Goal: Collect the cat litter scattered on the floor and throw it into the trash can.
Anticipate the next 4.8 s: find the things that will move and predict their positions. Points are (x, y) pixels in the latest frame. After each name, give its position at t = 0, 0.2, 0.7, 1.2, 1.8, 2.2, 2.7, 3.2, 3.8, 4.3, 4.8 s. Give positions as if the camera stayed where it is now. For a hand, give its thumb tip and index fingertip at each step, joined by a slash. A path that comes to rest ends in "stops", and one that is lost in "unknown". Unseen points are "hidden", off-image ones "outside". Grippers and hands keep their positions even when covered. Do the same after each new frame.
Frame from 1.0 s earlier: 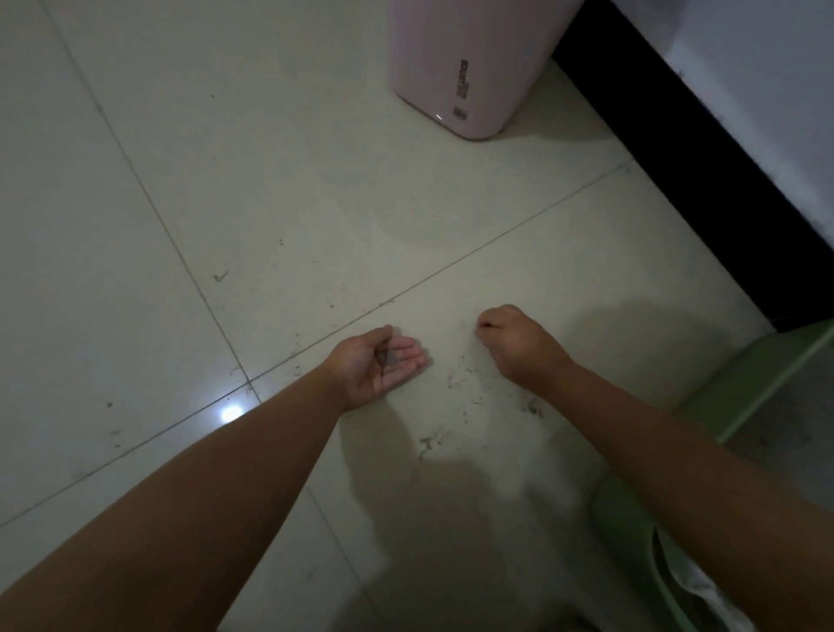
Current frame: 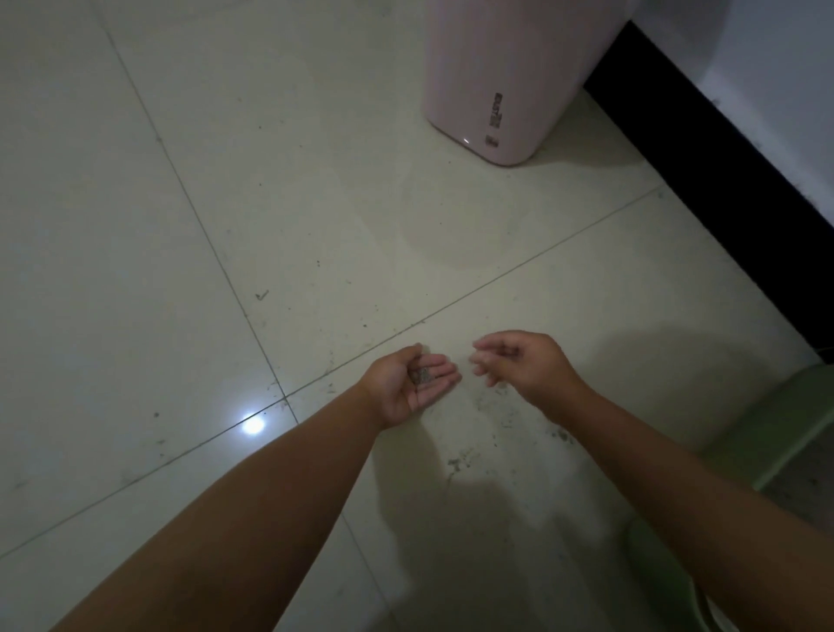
small clump of gray cat litter: (422, 375) (421, 377) (421, 376) (421, 377) (421, 377) (420, 377) (419, 378) (420, 378) (417, 385) (427, 349) outside
left hand: (421, 352)/(448, 372) (420, 353)/(447, 373) (423, 348)/(453, 371) (419, 350)/(449, 370) (424, 350)/(453, 371) (423, 352)/(450, 372) (424, 353)/(451, 374) (421, 353)/(447, 372) (420, 359)/(449, 378) (425, 321)/(456, 334) outside
right hand: (480, 360)/(469, 348) (516, 352)/(510, 349) (510, 366)/(517, 381) (500, 380)/(507, 396) (521, 370)/(518, 361) (543, 374)/(535, 369) (538, 398)/(530, 387) (550, 398)/(533, 384) (531, 373)/(533, 384) (564, 286)/(548, 283) outside

